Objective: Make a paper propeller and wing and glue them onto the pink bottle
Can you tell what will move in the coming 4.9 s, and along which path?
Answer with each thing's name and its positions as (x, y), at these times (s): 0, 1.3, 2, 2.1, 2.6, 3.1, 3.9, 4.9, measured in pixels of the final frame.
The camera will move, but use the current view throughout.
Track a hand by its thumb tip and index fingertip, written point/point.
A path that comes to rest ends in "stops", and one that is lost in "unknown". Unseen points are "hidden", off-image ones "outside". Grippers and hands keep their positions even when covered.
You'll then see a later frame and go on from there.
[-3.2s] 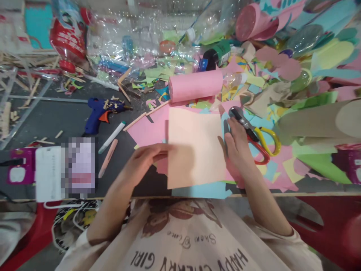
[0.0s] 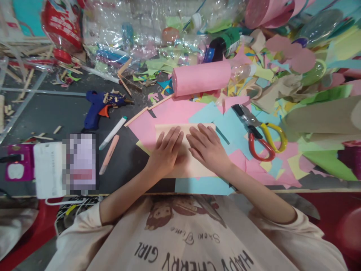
peach paper sheet: (185, 151) (185, 151) (185, 153) (185, 151) (185, 151) (186, 150) (185, 154) (172, 78)
left hand: (183, 154)/(184, 134) (184, 152)/(183, 133) (181, 144)/(183, 128) (179, 145)/(180, 128) (168, 146)/(170, 129) (165, 146)/(167, 130) (175, 144)/(174, 125) (160, 118)/(162, 128)
right hand: (190, 149)/(183, 137) (191, 148)/(187, 143) (190, 137)/(185, 124) (195, 137)/(190, 124) (193, 139)/(189, 125) (207, 131)/(203, 124) (211, 128)/(212, 131) (257, 142)/(258, 121)

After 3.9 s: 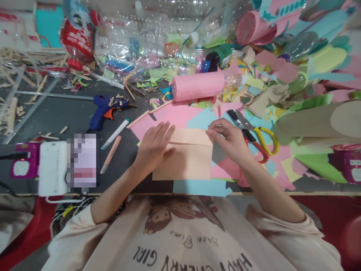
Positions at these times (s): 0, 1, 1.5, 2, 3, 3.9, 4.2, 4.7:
peach paper sheet: (183, 154) (172, 85) (171, 91) (172, 89) (174, 90) (176, 86) (177, 89) (180, 96)
red and yellow scissors: (254, 136) (251, 137) (237, 149) (216, 168) (211, 165) (207, 166) (208, 169) (204, 168)
left hand: (174, 146)/(173, 127) (161, 120)/(162, 129) (162, 120)/(164, 125) (167, 123)/(172, 122) (170, 127)/(175, 123) (169, 127)/(173, 125) (172, 130)/(174, 122) (177, 133)/(178, 120)
right hand: (207, 130)/(208, 133) (252, 145)/(252, 126) unknown

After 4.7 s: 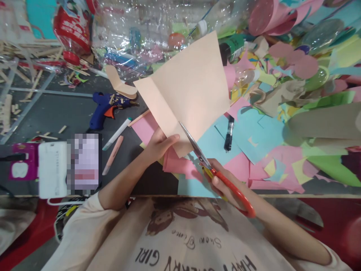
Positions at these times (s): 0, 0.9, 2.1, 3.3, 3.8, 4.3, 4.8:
peach paper sheet: (187, 93) (188, 99) (191, 106) (203, 109) (212, 107) (211, 114) (214, 117)
left hand: (184, 134)/(184, 119) (181, 130)/(179, 124) (177, 126)/(176, 125) (182, 132)/(180, 119) (189, 136)/(189, 120) (174, 123)/(176, 122) (180, 131)/(180, 123)
right hand: (208, 176)/(196, 167) (215, 182)/(201, 170) (212, 185)/(203, 173) (211, 179)/(203, 175) (209, 176)/(198, 170) (203, 176)/(197, 170) (207, 177)/(200, 178)

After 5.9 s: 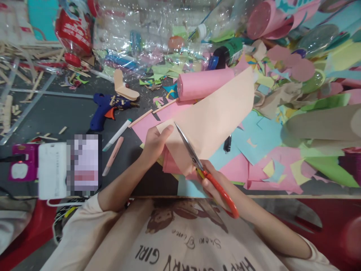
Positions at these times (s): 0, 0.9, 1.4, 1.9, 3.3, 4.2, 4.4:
peach paper sheet: (214, 120) (197, 119) (200, 124) (212, 141) (206, 136) stops
peach paper strip: (176, 148) (172, 145) (186, 158) (192, 174) (189, 161) (178, 146) (181, 147)
red and yellow scissors: (204, 172) (210, 169) hidden hidden (245, 146) (232, 142) (238, 139)
black marker pen: (228, 142) (228, 142) (228, 142) hidden (248, 124) stops
left hand: (175, 124)/(176, 132) (163, 119)/(168, 126) (181, 139)/(190, 129) (189, 149)/(196, 140) (179, 136)/(184, 125) (179, 121)/(178, 133) (190, 122)/(177, 134)
right hand: (199, 179)/(192, 170) (206, 172)/(198, 171) unknown

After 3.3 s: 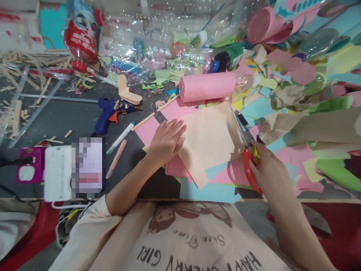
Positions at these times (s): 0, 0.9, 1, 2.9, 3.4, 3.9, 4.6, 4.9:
peach paper strip: (192, 163) (180, 148) (183, 150) (204, 133) (190, 122) stops
red and yellow scissors: (248, 149) (234, 145) (241, 142) stops
left hand: (182, 138)/(186, 127) (181, 124)/(180, 136) (192, 125)/(179, 137) (198, 136)/(188, 129) (189, 124)/(175, 124) (186, 120)/(180, 114) (186, 122)/(176, 117) (184, 122)/(177, 117)
right hand: (244, 153)/(247, 144) (232, 146)/(227, 149) (197, 151)/(197, 155) unknown

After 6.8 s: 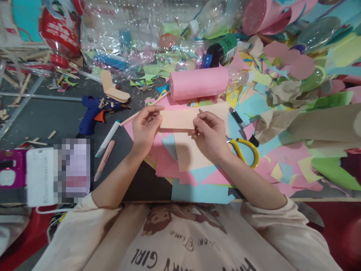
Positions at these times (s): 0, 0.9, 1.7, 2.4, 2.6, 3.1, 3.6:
left hand: (164, 114)/(162, 111) (170, 121)/(171, 119) (168, 119)/(172, 118) (168, 120)/(171, 116) (168, 119)/(171, 114) stops
right hand: (190, 118)/(197, 124) (197, 115)/(202, 119) (200, 112)/(203, 119) stops

